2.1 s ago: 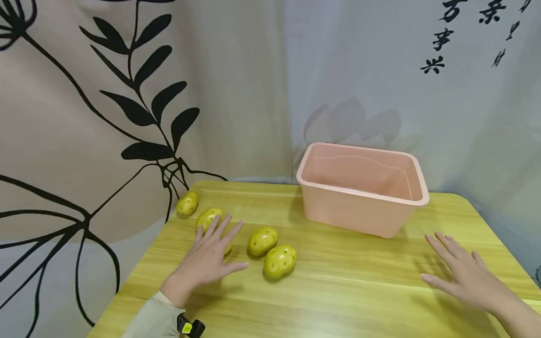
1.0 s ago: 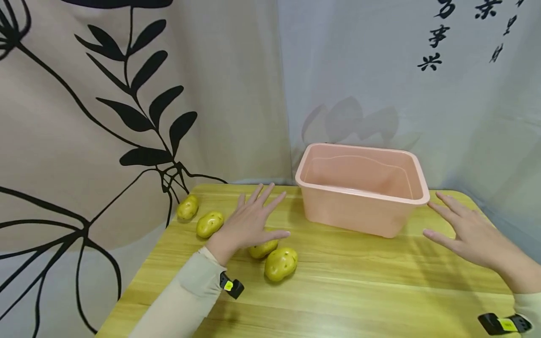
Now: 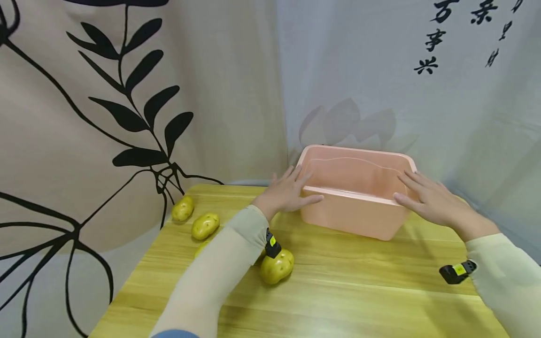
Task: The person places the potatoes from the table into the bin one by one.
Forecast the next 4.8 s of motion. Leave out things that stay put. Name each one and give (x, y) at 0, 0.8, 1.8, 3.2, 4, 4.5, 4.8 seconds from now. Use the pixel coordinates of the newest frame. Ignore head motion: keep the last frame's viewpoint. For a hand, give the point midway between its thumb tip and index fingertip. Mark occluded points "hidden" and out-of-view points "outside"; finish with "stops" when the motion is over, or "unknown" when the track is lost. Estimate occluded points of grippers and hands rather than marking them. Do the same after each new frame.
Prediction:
pink plastic bin: (358, 191) (357, 191) (358, 196) (359, 208) (358, 211) stops
left hand: (313, 181) (318, 172) (313, 171) (308, 170) (306, 169) (312, 181) (326, 195)
right hand: (391, 185) (384, 178) (385, 189) (348, 230) unknown

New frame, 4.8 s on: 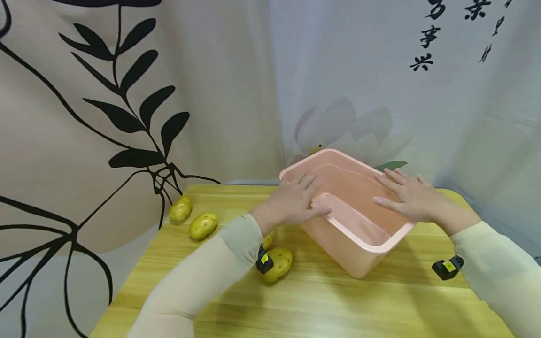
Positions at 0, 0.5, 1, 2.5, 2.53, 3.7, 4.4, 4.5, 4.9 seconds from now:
pink plastic bin: (351, 208) (351, 209) (351, 209) (336, 222) (336, 222) (340, 226) stops
left hand: (323, 193) (343, 206) unknown
right hand: (371, 189) (369, 180) (368, 183) (338, 221) (338, 221) (325, 231) (356, 189) (356, 180) (355, 165)

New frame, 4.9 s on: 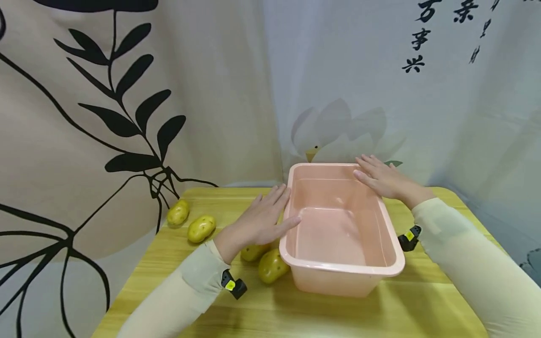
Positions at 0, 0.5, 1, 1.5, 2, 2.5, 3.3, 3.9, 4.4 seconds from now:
pink plastic bin: (338, 228) (338, 228) (338, 231) (336, 235) (333, 242) (340, 248) (348, 251) (355, 253) (357, 254)
right hand: (350, 165) (339, 167) (338, 171) unknown

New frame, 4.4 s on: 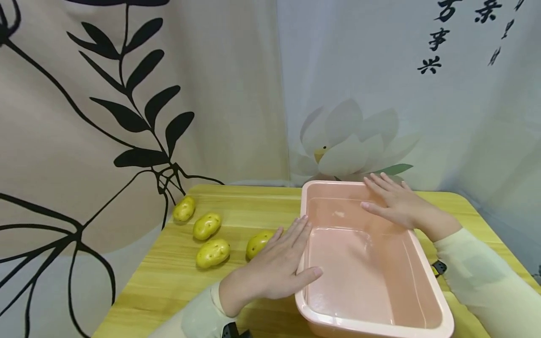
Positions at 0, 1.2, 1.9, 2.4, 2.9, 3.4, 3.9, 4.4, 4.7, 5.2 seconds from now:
left hand: (311, 243) (291, 238) (264, 234) (275, 250) (283, 255) (285, 261) (285, 264) (286, 263) (286, 264) (282, 265)

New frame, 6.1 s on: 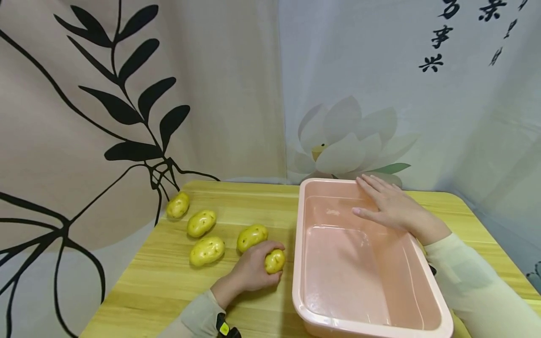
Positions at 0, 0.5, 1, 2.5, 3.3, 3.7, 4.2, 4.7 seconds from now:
yellow potato: (273, 262) (269, 255) (262, 252) (289, 215) (335, 222) (337, 233) (342, 246) (343, 252)
left hand: (278, 261) (276, 252) (269, 241) (298, 204) (348, 213) (353, 229) (359, 251) (357, 260)

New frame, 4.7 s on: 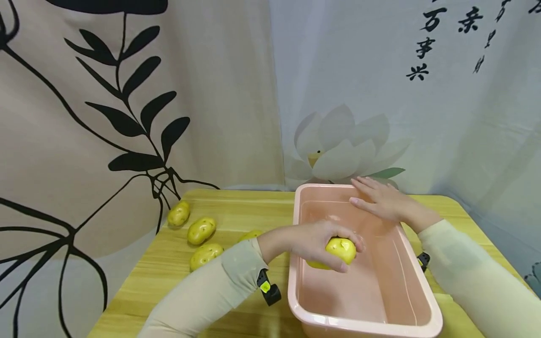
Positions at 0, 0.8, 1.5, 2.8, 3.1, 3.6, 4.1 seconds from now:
yellow potato: (335, 253) (336, 253) (342, 254) (338, 260) (338, 262) (350, 300) (350, 300)

